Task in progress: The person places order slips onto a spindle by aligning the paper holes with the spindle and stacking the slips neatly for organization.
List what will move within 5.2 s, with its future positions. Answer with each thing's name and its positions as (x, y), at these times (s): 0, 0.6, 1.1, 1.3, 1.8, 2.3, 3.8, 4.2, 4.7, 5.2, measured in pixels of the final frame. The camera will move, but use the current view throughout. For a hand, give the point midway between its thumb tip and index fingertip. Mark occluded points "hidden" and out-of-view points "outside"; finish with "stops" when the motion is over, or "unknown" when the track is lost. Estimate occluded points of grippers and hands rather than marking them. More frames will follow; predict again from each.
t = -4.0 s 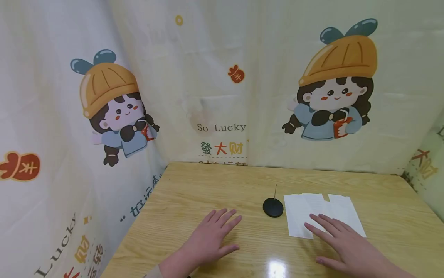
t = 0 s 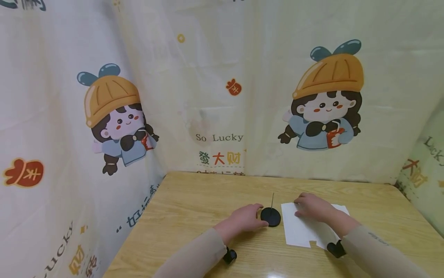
white paper order slip: (296, 225) (296, 225) (297, 224) (297, 224) (296, 223) (296, 223) (301, 218) (299, 217) (292, 214) (286, 212)
left hand: (266, 219) (267, 219) (267, 219) (267, 218) (268, 218) (268, 219) (265, 218) (263, 214) (265, 204) (272, 196)
right hand: (297, 213) (297, 213) (296, 212) (295, 211) (294, 210) (295, 207) (299, 199) (298, 197) (293, 193) (287, 191)

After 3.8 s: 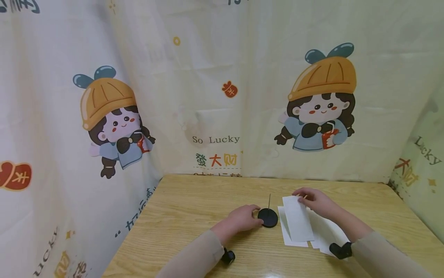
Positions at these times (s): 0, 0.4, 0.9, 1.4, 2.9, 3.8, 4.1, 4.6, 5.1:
white paper order slip: (298, 219) (296, 217) (289, 214) (283, 213) (281, 213) stops
left hand: (263, 218) (261, 215) (262, 205) (269, 197) stops
right hand: (296, 199) (295, 197) (290, 193) (284, 192) (282, 193) stops

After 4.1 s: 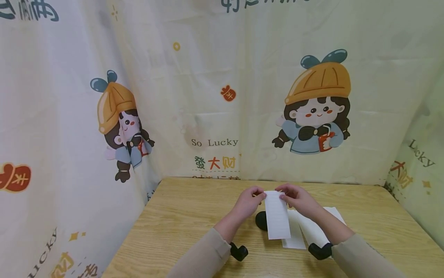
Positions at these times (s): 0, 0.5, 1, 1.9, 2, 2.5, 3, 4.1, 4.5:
white paper order slip: (277, 215) (276, 216) (276, 217) (277, 223) (277, 224) (276, 226) (276, 231) (278, 237) (279, 237)
left hand: (267, 196) (267, 197) (267, 198) (266, 206) (266, 206) (264, 208) (264, 214) (262, 221) (262, 220)
right hand: (278, 195) (278, 196) (278, 196) (278, 204) (278, 205) (277, 209) (276, 214) (276, 221) (278, 221)

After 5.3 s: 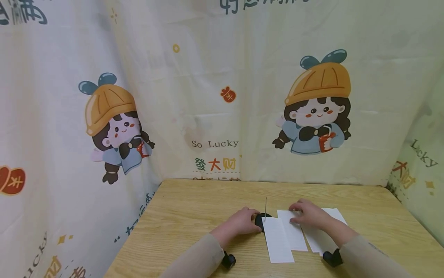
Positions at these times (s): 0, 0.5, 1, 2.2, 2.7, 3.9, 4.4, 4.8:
white paper order slip: (292, 230) (292, 230) (293, 229) (289, 221) (288, 208) (287, 208) (282, 215) (278, 216)
left hand: (261, 225) (261, 226) (261, 226) (261, 226) (261, 225) (259, 216) (262, 202) (267, 199)
right hand: (291, 220) (292, 219) (291, 220) (291, 208) (292, 194) (292, 190) (284, 195) (279, 195)

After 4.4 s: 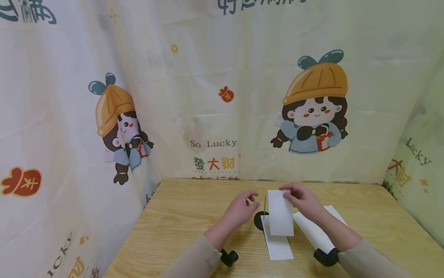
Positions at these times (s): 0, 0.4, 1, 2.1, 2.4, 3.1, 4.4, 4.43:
white paper order slip: (280, 213) (276, 214) (276, 214) (275, 216) (275, 217) (273, 216) (275, 225) (275, 226)
right hand: (283, 193) (277, 194) (276, 195) (275, 196) (275, 196) (276, 196) (276, 206) (276, 207)

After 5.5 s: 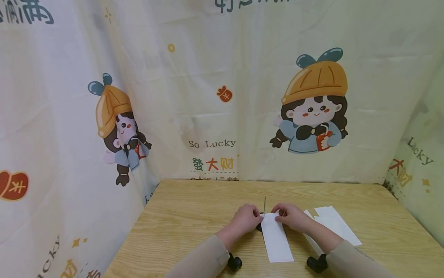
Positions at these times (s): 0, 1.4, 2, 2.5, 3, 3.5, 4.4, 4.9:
white paper order slip: (314, 243) (314, 243) (314, 243) (314, 243) (312, 230) (312, 231) (305, 219) (300, 215)
right hand: (274, 219) (280, 221) (302, 221) (307, 220) (307, 222) (306, 218) (307, 203) (303, 198)

